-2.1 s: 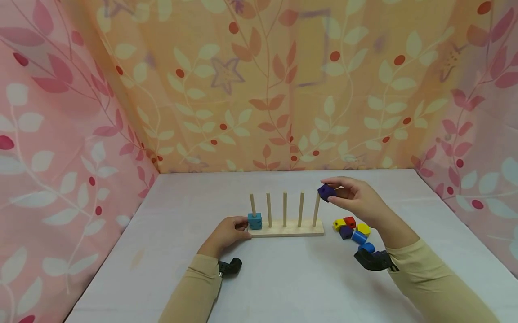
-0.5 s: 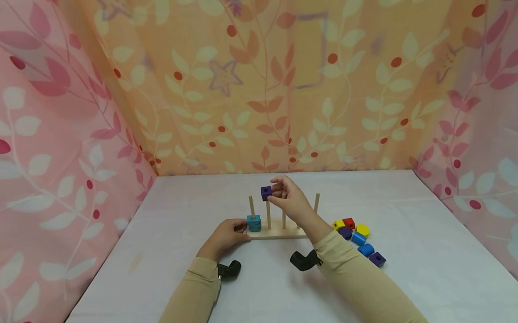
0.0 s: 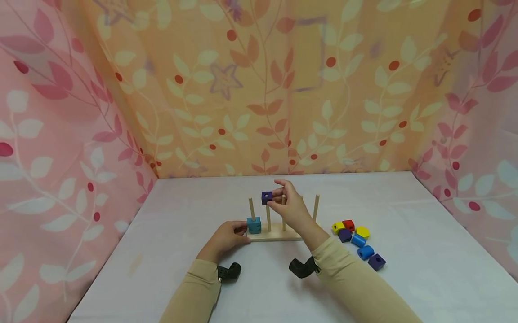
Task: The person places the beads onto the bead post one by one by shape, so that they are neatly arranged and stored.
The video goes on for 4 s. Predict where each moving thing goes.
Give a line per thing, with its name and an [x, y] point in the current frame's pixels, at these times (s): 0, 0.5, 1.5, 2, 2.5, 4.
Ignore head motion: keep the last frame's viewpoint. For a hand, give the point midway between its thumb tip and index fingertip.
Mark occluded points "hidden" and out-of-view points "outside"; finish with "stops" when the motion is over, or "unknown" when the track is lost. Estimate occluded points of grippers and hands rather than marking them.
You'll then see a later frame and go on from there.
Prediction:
purple wooden bead: [266, 197] [268, 206] [269, 223] [269, 227] stops
right hand: [270, 192] [270, 205] [271, 224] [272, 226] [275, 224] [372, 245]

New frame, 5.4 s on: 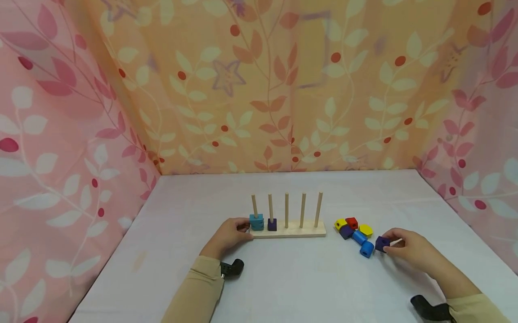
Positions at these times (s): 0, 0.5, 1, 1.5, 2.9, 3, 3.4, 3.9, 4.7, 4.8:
purple wooden bead: [382, 244] [360, 215] [309, 199] [280, 189] [271, 207] [271, 209] [271, 216] stops
right hand: [382, 246] [359, 217] [309, 202] [278, 191] [274, 204] [273, 208] [273, 217] [274, 222] [281, 216] [284, 216]

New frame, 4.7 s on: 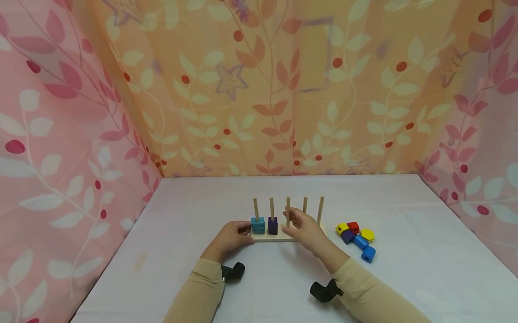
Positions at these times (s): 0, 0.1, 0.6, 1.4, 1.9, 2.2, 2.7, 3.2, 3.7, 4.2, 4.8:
purple wooden bead: [347, 237] [347, 237] [347, 237] [347, 237] [345, 238] [344, 240] [344, 226] [341, 200] [319, 190] [289, 186] [272, 193]
right hand: [282, 219] [285, 219] [322, 220] [347, 232] [344, 237] [343, 241] [340, 225] [339, 199] [317, 189] [287, 188] [270, 193]

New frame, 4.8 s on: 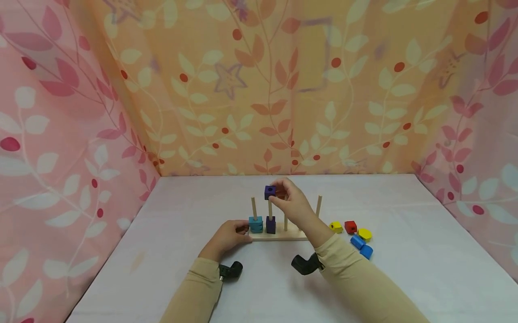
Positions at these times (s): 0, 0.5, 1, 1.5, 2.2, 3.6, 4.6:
purple wooden bead: [270, 192] [270, 196] [269, 205] [270, 215] stops
right hand: [269, 193] [269, 196] [271, 203] [271, 216] [277, 214] [361, 226] [363, 236]

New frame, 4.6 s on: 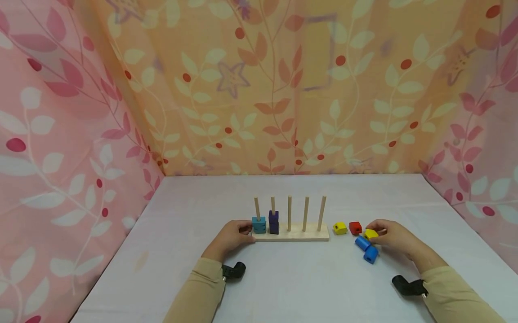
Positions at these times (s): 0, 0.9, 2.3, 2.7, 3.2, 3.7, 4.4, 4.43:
yellow wooden bead: [371, 235] [371, 233] [365, 197] [346, 183] [319, 178] [297, 189] [290, 192] [290, 193]
right hand: [368, 238] [369, 234] [359, 199] [341, 187] [315, 181] [293, 190] [286, 195] [286, 194]

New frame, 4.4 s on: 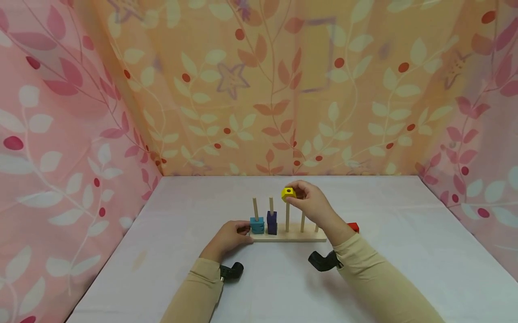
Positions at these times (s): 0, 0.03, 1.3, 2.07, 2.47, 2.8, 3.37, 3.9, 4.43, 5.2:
yellow wooden bead: [289, 193] [289, 194] [287, 220] [287, 228] stops
yellow wooden bead: [338, 229] [338, 229] [338, 229] [338, 229] [338, 229] [338, 229] [338, 229] [338, 229] [338, 228] [334, 196]
right hand: [285, 195] [285, 195] [288, 221] [289, 226] [291, 222] [298, 218] [335, 216] [335, 222] [334, 231] [332, 197]

